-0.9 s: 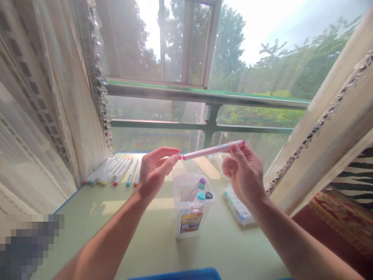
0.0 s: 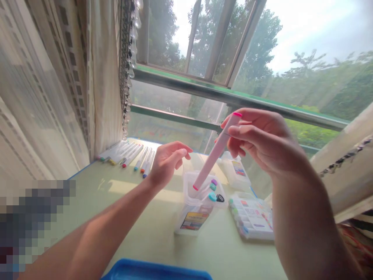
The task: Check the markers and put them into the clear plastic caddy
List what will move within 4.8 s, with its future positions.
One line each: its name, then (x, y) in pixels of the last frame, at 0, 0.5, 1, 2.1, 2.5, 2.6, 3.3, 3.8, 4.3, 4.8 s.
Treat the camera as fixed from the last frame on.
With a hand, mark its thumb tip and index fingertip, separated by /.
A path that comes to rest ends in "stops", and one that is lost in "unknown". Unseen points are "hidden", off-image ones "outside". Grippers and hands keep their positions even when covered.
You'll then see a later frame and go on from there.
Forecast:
white marker with pink ends: (217, 152) (205, 166) (200, 176) (197, 194) (198, 195) (199, 196) (199, 191) stops
white marker with green ends: hidden hidden hidden (154, 159) (154, 159) (154, 159) (154, 159) (155, 156) (156, 155) (169, 163)
left hand: (187, 151)/(193, 155) (187, 152)/(193, 156) (198, 156)/(199, 161) (202, 173)/(207, 174) (200, 174)/(207, 174) (200, 174)/(206, 174) (199, 171)/(206, 173) (169, 153)/(174, 155) (156, 161)/(157, 155) (161, 167)/(164, 164)
right hand: (226, 127)/(227, 131) (207, 157)/(214, 155) (206, 175)/(203, 171) (210, 182)/(211, 186) (211, 179)/(212, 185) (212, 181)/(213, 186) (205, 170)/(207, 175) (194, 152)/(201, 158) (192, 171)/(190, 170) (190, 168)/(190, 169)

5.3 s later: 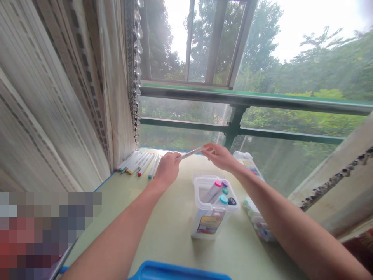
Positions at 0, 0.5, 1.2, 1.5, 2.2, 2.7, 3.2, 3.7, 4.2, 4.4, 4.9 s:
white marker with green ends: (189, 153) (201, 141) (227, 173) (225, 176) (225, 174) (221, 172) stops
left hand: (178, 159)/(182, 158) (187, 148)/(191, 145) (197, 163)/(204, 170) (195, 170)/(203, 170) (195, 171)/(201, 170) (192, 168)/(198, 165) (194, 160)/(198, 160) stops
right hand: (202, 151)/(202, 150) (213, 129)/(212, 135) (266, 173)/(248, 172) (255, 188)/(246, 176) (255, 180)/(252, 177) (248, 183)/(249, 176) (249, 181)/(249, 174) (245, 184)/(247, 175) stops

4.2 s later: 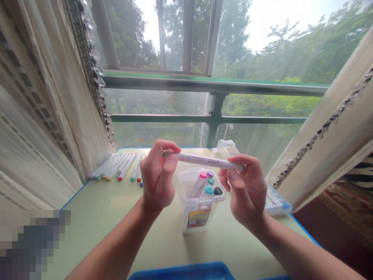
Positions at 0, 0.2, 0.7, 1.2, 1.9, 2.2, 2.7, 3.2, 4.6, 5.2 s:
white marker with green ends: (204, 161) (203, 160) (204, 160) (205, 157) (206, 154) (207, 154) (207, 155) (205, 154) (203, 160) (199, 157)
left hand: (174, 155)/(179, 155) (174, 155)/(179, 156) (173, 154)/(180, 156) (178, 157)/(182, 154) (179, 152)/(181, 148) (181, 153)/(182, 148) (181, 154)/(183, 150) (179, 150)/(181, 150) (177, 152)/(179, 165) (182, 152)/(179, 166)
right hand: (229, 170)/(229, 162) (229, 170)/(229, 162) (228, 170)/(228, 163) (232, 158)/(226, 157) (230, 162)/(232, 152) (231, 160)/(230, 154) (232, 161)/(231, 154) (230, 162)/(229, 156) (237, 158)/(226, 182) (227, 154)/(218, 156)

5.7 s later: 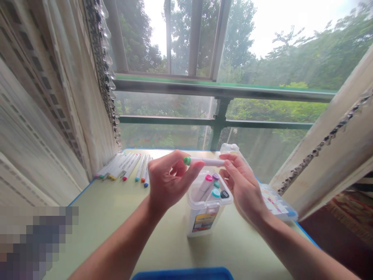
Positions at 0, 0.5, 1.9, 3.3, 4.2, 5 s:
white marker with green ends: (206, 162) (210, 163) (211, 163) (233, 117) (214, 169) (202, 183)
left hand: (202, 161)/(189, 173) (181, 148)/(183, 161) (177, 150)/(180, 166) (177, 150)/(183, 155) (192, 167)/(193, 176) (193, 166)/(191, 178)
right hand: (224, 159)/(220, 159) (230, 174)/(234, 168) (230, 176)/(232, 164) (218, 135)/(218, 135) (213, 186)/(207, 183) (205, 188)/(207, 177)

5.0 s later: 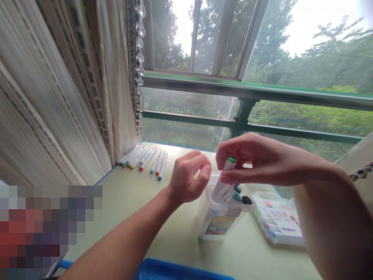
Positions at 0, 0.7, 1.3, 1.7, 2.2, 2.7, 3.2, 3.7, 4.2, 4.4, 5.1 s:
white marker with green ends: (221, 185) (219, 196) (217, 199) (221, 201) (225, 203) stops
clear plastic caddy: (221, 211) (221, 211) (221, 211) (221, 211) (221, 211) (221, 211) (221, 211) (221, 211) (221, 211) (221, 211) (219, 202)
right hand: (225, 191)/(226, 179) (227, 189)/(226, 188) (224, 197)/(225, 191) (228, 191)/(230, 195) (228, 188)/(238, 195) (228, 196)/(245, 199) (230, 198)/(246, 201) (229, 199)/(241, 200) (230, 194)/(226, 188) (236, 209)/(224, 193) (237, 215)/(223, 203)

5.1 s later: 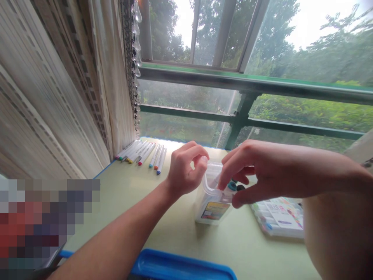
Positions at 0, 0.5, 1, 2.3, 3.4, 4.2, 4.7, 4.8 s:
white marker with blue ends: (162, 160) (160, 157) (158, 155) (227, 143) (226, 154) stops
left hand: (205, 157)/(208, 166) (185, 145)/(188, 150) (164, 160)/(163, 155) (207, 150)/(212, 144) (193, 156)/(200, 150) stops
right hand: (235, 208)/(220, 197) (219, 181)/(225, 171) (210, 145)/(234, 152) (254, 141)/(251, 137) (258, 158)/(251, 152) (256, 159)/(248, 155) stops

